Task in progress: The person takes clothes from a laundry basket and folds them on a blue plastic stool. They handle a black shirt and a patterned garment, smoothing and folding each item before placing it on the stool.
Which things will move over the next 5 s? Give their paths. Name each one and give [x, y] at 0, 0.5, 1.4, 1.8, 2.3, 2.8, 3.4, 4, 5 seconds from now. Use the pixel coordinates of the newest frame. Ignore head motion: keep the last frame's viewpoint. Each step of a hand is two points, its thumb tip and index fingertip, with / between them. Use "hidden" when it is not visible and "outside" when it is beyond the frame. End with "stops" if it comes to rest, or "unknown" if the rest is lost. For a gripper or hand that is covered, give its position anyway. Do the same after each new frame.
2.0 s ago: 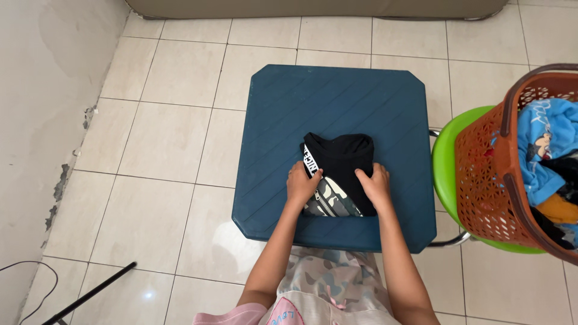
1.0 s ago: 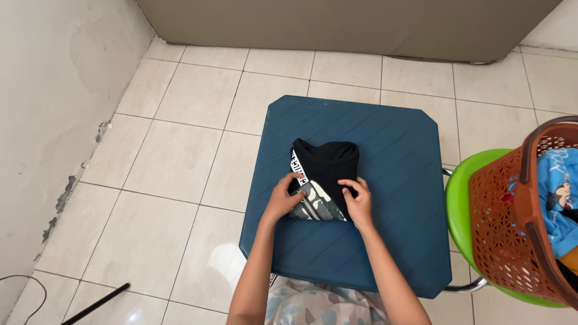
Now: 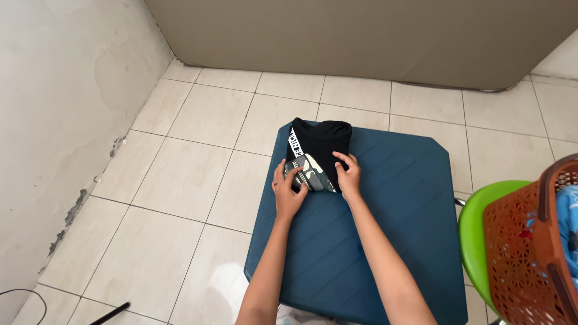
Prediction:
black shirt with camouflage panel: [319, 155] [317, 147] [315, 141] [314, 138] [316, 140] [319, 149] stops
left hand: [304, 185]/[301, 169] [302, 173]/[298, 162] [302, 171]/[295, 155] [309, 174]/[304, 155] [313, 174]/[305, 156] [312, 176]/[304, 156] [392, 243]/[397, 226] [475, 267]/[490, 251] outside
right hand: [336, 163]/[334, 153] [334, 156]/[333, 145] [332, 150]/[331, 140] [315, 146]/[321, 127] [314, 148]/[323, 128] [343, 189]/[349, 176] [415, 253]/[420, 240] [488, 305]/[499, 288] outside

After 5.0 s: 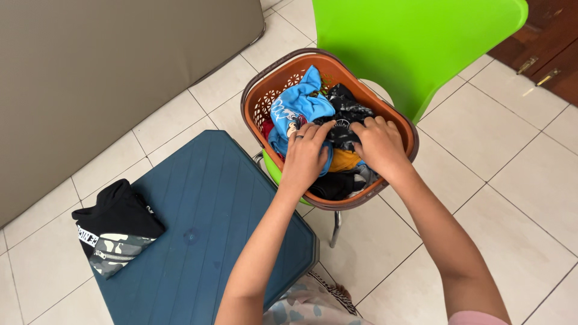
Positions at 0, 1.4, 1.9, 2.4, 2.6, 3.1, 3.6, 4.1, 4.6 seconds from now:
black and white tie-dye shirt: [346, 125] [366, 50] [361, 38] [310, 43] [270, 97] [211, 212] [231, 208] [249, 196] [241, 193]
left hand: [324, 149]/[332, 120] [329, 84]/[317, 63] [259, 1]/[246, 4] unknown
right hand: [356, 146]/[354, 129] [411, 38]/[414, 28] unknown

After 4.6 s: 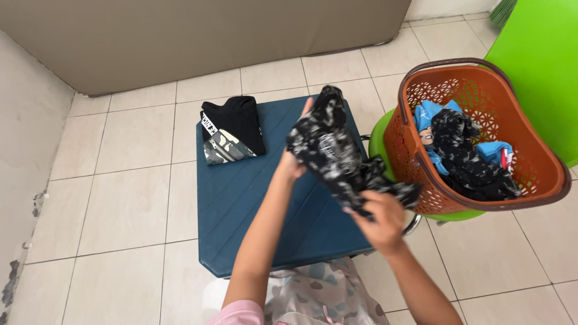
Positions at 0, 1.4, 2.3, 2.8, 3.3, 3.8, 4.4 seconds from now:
black and white tie-dye shirt: [341, 161] [295, 180] [295, 193] [294, 194] [295, 195] stops
left hand: [309, 124]/[310, 102] [309, 236]/[303, 215] [280, 248]/[287, 233] [274, 194]/[265, 176] [277, 195]/[264, 176] [277, 182]/[268, 166] [266, 184]/[257, 168]
right hand: [347, 207]/[366, 204] [354, 183]/[364, 172] [359, 214]/[364, 199] [337, 187]/[346, 172] [345, 193]/[353, 184] [354, 186]/[361, 187] [311, 181]/[315, 162]

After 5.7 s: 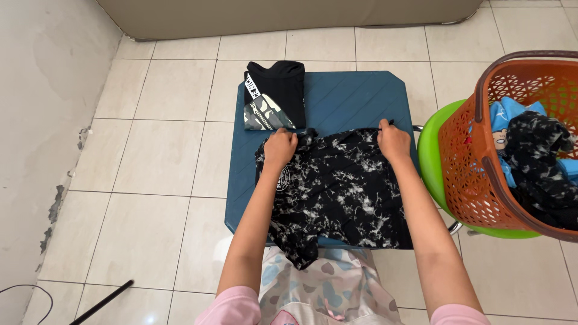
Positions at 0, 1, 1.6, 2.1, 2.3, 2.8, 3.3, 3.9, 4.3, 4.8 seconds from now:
black and white tie-dye shirt: [332, 190] [332, 170] [334, 168] [334, 168] [335, 170] [335, 170] [336, 173] [333, 172] [334, 174] [336, 163]
left hand: [298, 137]/[293, 139] [293, 124]/[277, 95] [315, 172]/[305, 152] [344, 218]/[340, 190] [342, 228]/[340, 199] [313, 246]/[326, 216] [294, 242]/[298, 235] [273, 233]/[277, 224] [268, 223]/[267, 212] [276, 149]/[268, 144]
right hand: [381, 131]/[383, 127] [377, 121]/[388, 107] [350, 173]/[358, 154] [359, 205]/[364, 182] [357, 215]/[362, 191] [375, 236]/[372, 211] [397, 234]/[391, 226] [390, 230]/[391, 219] [403, 229]/[402, 223] [399, 176]/[401, 177]

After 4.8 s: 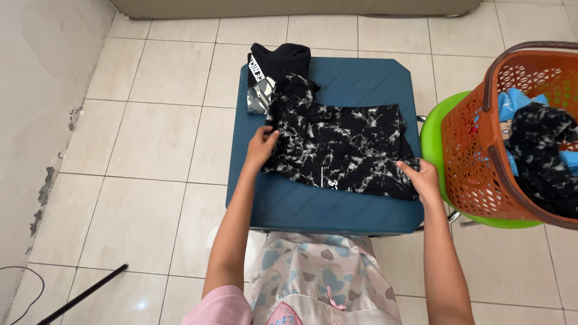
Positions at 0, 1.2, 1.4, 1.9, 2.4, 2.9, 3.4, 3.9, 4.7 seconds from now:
black and white tie-dye shirt: [339, 149] [337, 150] [337, 153] [335, 153] [338, 151] [338, 150] [336, 173] stops
left hand: [279, 132]/[271, 127] [271, 160]/[262, 164] [272, 161]/[265, 160] [326, 178]/[333, 162] [306, 180]/[298, 155] [269, 185]/[284, 166] [269, 214]/[281, 190] [318, 172]/[314, 150] [303, 150]/[300, 132]
right hand: [400, 165]/[401, 166] [398, 165]/[412, 172] [400, 167]/[413, 171] [334, 184]/[335, 164] [371, 190]/[380, 167] [398, 198]/[388, 178] [399, 223]/[392, 200] [337, 179]/[337, 156] [345, 155]/[347, 136]

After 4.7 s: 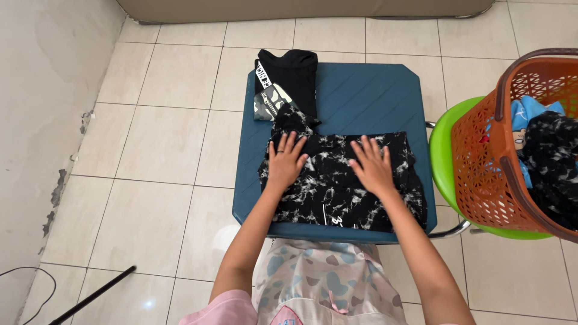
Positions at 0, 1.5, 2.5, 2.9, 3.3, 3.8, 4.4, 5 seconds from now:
left hand: [307, 156]/[304, 138] [284, 156]/[288, 147] [292, 157]/[281, 153] [285, 166]/[282, 133] [276, 174]/[290, 154] [284, 178]/[293, 161] [303, 172]/[301, 153] [292, 152]/[276, 130]
right hand: [350, 160]/[352, 141] [310, 170]/[316, 164] [315, 159]/[321, 161] [313, 168]/[322, 157] [315, 178]/[317, 172] [313, 195]/[309, 179] [322, 185]/[320, 165] [377, 157]/[387, 138]

